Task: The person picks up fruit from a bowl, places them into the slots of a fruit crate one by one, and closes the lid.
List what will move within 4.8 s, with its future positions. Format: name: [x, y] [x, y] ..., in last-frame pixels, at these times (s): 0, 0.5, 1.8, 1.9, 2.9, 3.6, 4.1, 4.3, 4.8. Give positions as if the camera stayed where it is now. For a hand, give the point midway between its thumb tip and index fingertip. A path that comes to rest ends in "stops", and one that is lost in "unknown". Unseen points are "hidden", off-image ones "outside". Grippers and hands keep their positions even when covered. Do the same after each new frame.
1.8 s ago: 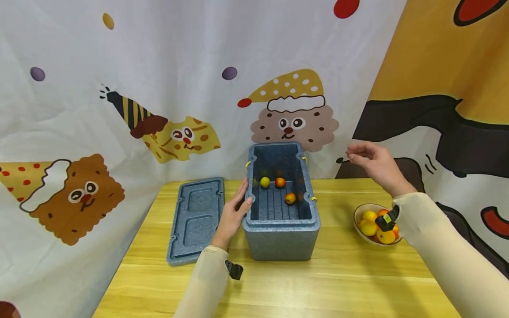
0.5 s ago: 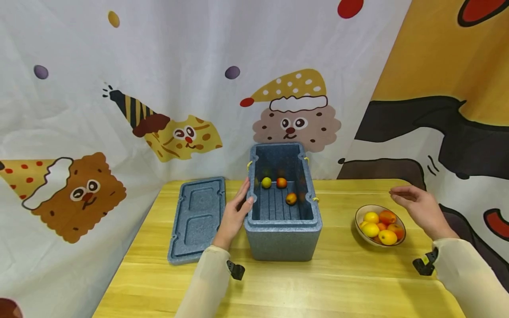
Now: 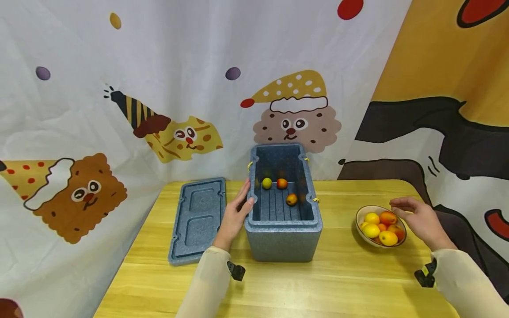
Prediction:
red-orange fruit: [388, 218] [388, 218] [384, 216] [384, 217] [388, 214] [388, 197] [376, 179] [369, 173] [362, 166]
right hand: [395, 204] [392, 212] [387, 218] [387, 218] [389, 213] [390, 196] [378, 178] [372, 172] [364, 164]

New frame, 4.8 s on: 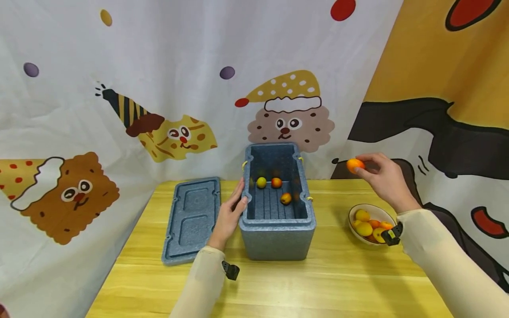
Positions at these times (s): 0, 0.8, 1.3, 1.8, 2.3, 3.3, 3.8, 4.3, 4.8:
red-orange fruit: [355, 165] [343, 157] [340, 155] [325, 149] [318, 148] [300, 157] [287, 165] [279, 165] [278, 164]
right hand: [357, 163] [345, 155] [342, 153] [330, 147] [321, 146] [303, 156] [288, 164] [280, 164] [279, 163]

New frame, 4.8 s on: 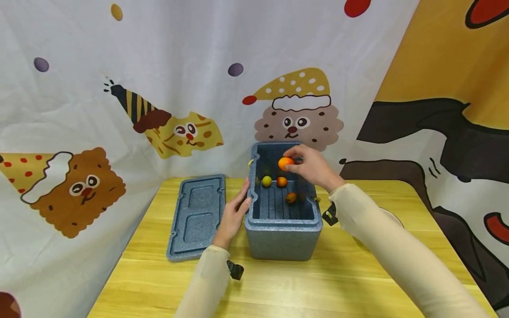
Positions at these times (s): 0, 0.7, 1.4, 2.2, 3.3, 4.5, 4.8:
red-orange fruit: [286, 164] [265, 192] stops
right hand: [286, 162] [293, 161] [341, 154] [389, 179] [377, 214] [367, 233] [369, 233]

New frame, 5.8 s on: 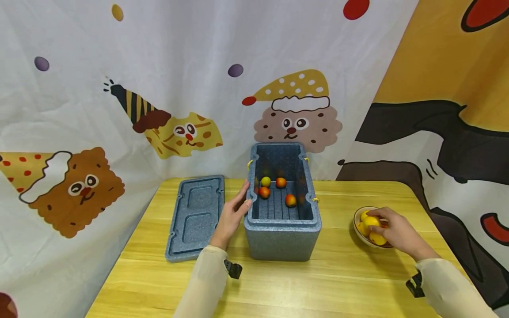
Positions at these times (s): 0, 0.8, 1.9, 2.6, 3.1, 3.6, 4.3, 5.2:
yellow lemon: [371, 222] [374, 212] [345, 175] [318, 158] [305, 154] [290, 157] [281, 160] [266, 201]
right hand: [371, 223] [372, 211] [344, 175] [317, 157] [305, 153] [288, 157] [280, 161] [283, 162]

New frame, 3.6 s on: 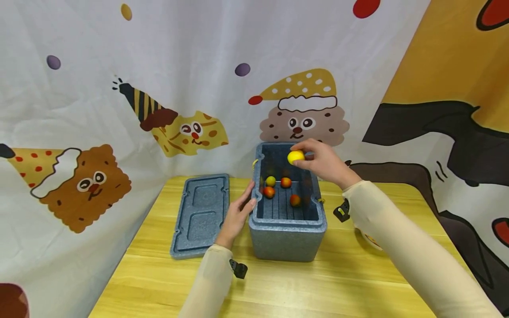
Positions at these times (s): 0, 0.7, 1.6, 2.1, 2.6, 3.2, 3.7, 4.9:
yellow lemon: [296, 157] [287, 160] [271, 201] stops
right hand: [294, 157] [285, 160] [289, 162] [297, 161] [322, 157] [339, 163] [364, 176] [379, 211]

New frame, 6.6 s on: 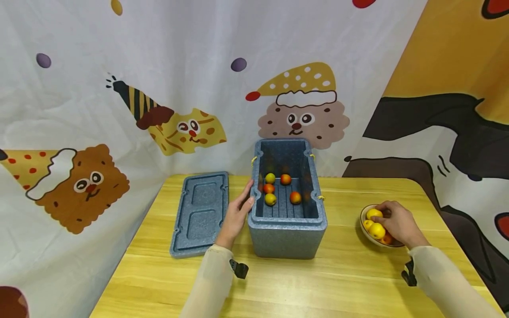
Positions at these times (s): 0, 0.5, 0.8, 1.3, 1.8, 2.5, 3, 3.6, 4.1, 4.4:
yellow lemon: [374, 215] [379, 213] [385, 207] [383, 188] [369, 165] [335, 140] [309, 138] [289, 142] [287, 149] [290, 191]
right hand: [376, 215] [381, 212] [387, 205] [387, 187] [373, 162] [339, 138] [311, 135] [290, 140] [287, 147] [288, 147]

